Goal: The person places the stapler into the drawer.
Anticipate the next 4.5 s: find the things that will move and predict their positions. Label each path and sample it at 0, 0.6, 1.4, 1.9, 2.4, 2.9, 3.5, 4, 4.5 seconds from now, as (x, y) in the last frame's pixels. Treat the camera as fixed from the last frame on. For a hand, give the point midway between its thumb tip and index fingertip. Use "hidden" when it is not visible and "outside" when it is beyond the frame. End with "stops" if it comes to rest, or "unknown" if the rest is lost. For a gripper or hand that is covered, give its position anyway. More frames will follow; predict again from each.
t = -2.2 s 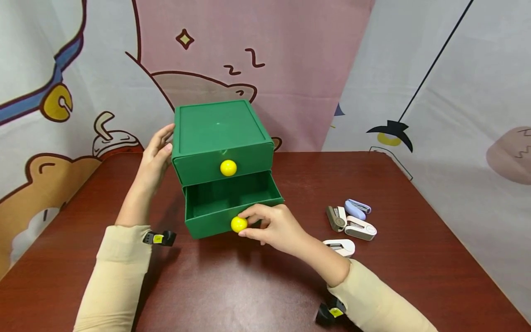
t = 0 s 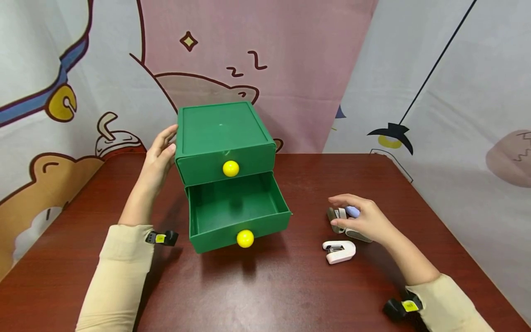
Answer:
brown and white stapler: (337, 219) (337, 219) (338, 219) (336, 212) (324, 202) (299, 197) (269, 194) (260, 193) (260, 197)
right hand: (337, 213) (341, 217) (340, 220) (337, 213) (325, 203) (299, 197) (270, 196) (262, 193) (261, 201)

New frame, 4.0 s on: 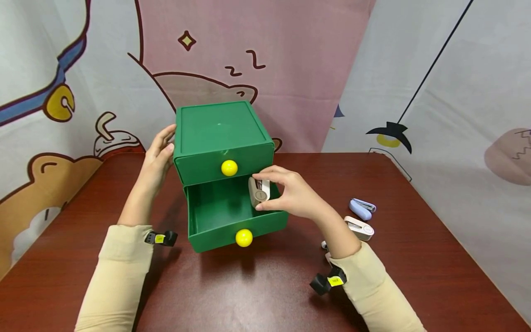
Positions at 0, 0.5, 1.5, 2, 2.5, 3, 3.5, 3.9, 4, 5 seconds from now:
brown and white stapler: (259, 192) (258, 197) (265, 202) stops
light blue stapler: (362, 208) (362, 208) (362, 208) (362, 208) (362, 208) (362, 208) (362, 209) (361, 208) (361, 207) (343, 194)
right hand: (260, 193) (260, 200) (297, 195) (336, 192) (361, 193) (366, 200) (367, 207) (367, 207) (367, 206) (349, 194)

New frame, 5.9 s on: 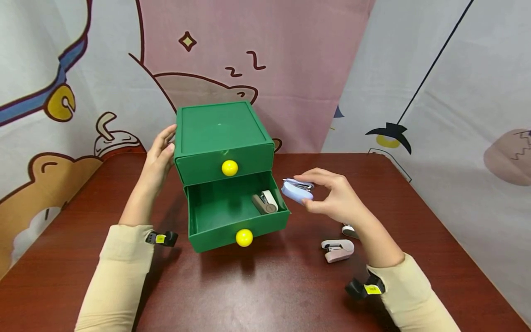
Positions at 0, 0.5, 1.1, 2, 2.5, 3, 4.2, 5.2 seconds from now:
light blue stapler: (297, 191) (271, 194) (251, 198) (245, 211) stops
right hand: (306, 191) (278, 194) (259, 198) (255, 201) (290, 190) (319, 206) (336, 250) (331, 243)

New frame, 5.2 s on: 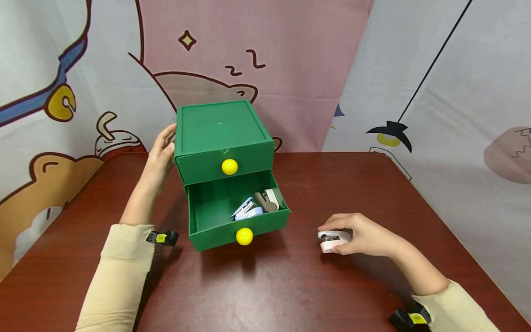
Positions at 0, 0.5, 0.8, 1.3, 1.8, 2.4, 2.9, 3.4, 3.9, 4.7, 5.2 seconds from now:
white stapler: (334, 241) (330, 223) (318, 213) (291, 204) (258, 198) (227, 201) (214, 208) (212, 221) stops
right hand: (332, 241) (327, 225) (315, 214) (288, 205) (253, 201) (223, 203) (211, 210) (211, 215) (215, 207) (236, 235) (247, 244)

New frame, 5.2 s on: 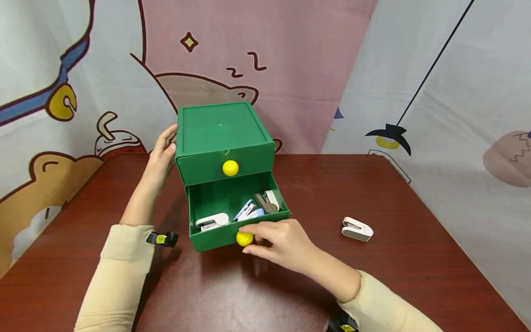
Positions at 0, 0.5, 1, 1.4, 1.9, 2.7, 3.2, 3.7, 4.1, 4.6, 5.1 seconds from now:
green middle drawer with yellow knob: (240, 231) (240, 231) (235, 214) (230, 198) (228, 191) stops
green bottom drawer with yellow knob: hidden hidden hidden (228, 212) (228, 212) (228, 212) (229, 212) (232, 223) (236, 234) (238, 241) (239, 240)
right hand: (247, 244) (249, 241) (243, 222) (239, 203) (237, 194) (241, 214) (238, 215) (242, 229) (245, 242) (249, 251) (272, 241)

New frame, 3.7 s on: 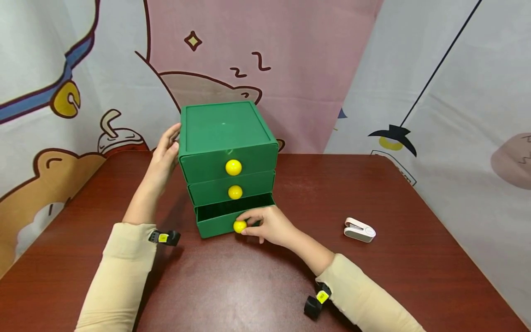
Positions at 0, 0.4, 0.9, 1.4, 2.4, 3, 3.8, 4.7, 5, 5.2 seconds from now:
green bottom drawer with yellow knob: (235, 222) (239, 233) (241, 240) stops
pale pink and gray stapler: (359, 231) (359, 231) (359, 231) (359, 231) (359, 231) (358, 229) (355, 226) (319, 220) (305, 215) (294, 211)
right hand: (244, 229) (248, 242) (251, 250) (274, 241) (348, 220) (357, 226) (351, 227) (314, 220) (300, 215) (290, 211)

